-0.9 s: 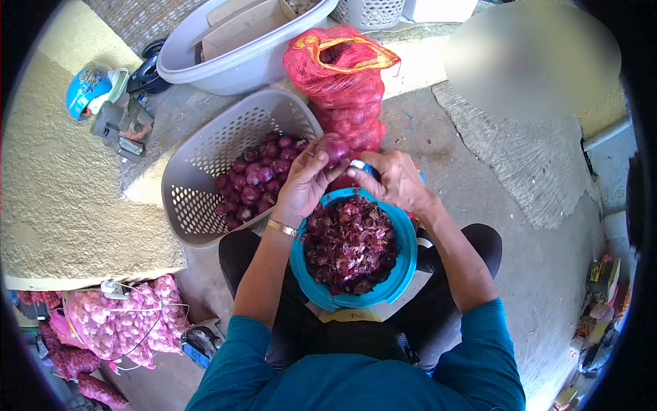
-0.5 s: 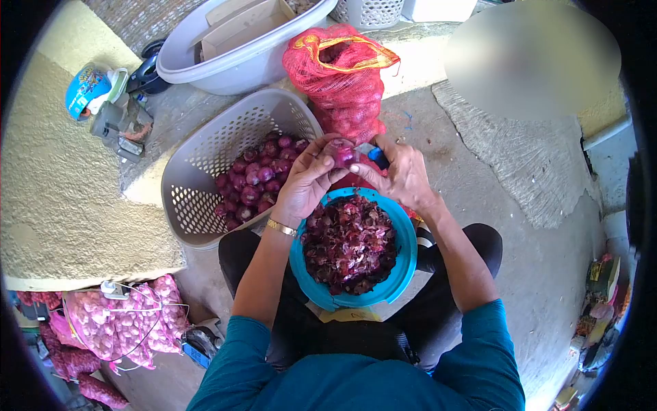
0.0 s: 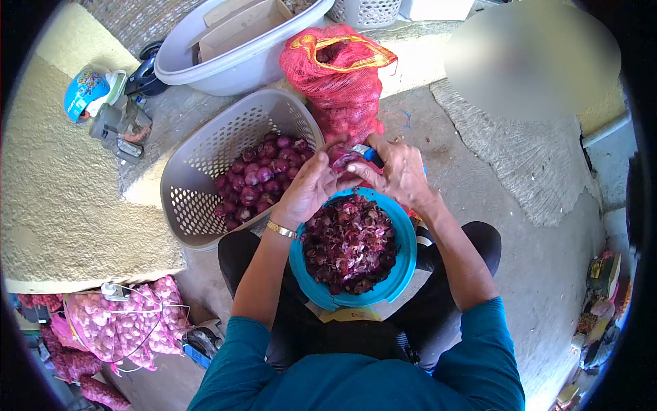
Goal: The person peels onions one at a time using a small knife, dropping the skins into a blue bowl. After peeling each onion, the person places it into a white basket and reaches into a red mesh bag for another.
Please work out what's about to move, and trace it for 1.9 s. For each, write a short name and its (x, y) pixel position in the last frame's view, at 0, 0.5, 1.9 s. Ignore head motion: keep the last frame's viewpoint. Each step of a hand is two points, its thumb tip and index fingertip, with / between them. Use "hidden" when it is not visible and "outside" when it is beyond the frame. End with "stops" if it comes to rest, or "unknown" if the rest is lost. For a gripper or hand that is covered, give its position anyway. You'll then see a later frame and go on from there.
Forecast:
peeled red onion: (340, 157) (326, 147) hidden
left hand: (326, 152)/(347, 138) (307, 142)/(331, 139) (312, 152)/(341, 149)
right hand: (350, 168)/(371, 152) (351, 175)/(366, 159) (333, 179)/(369, 162)

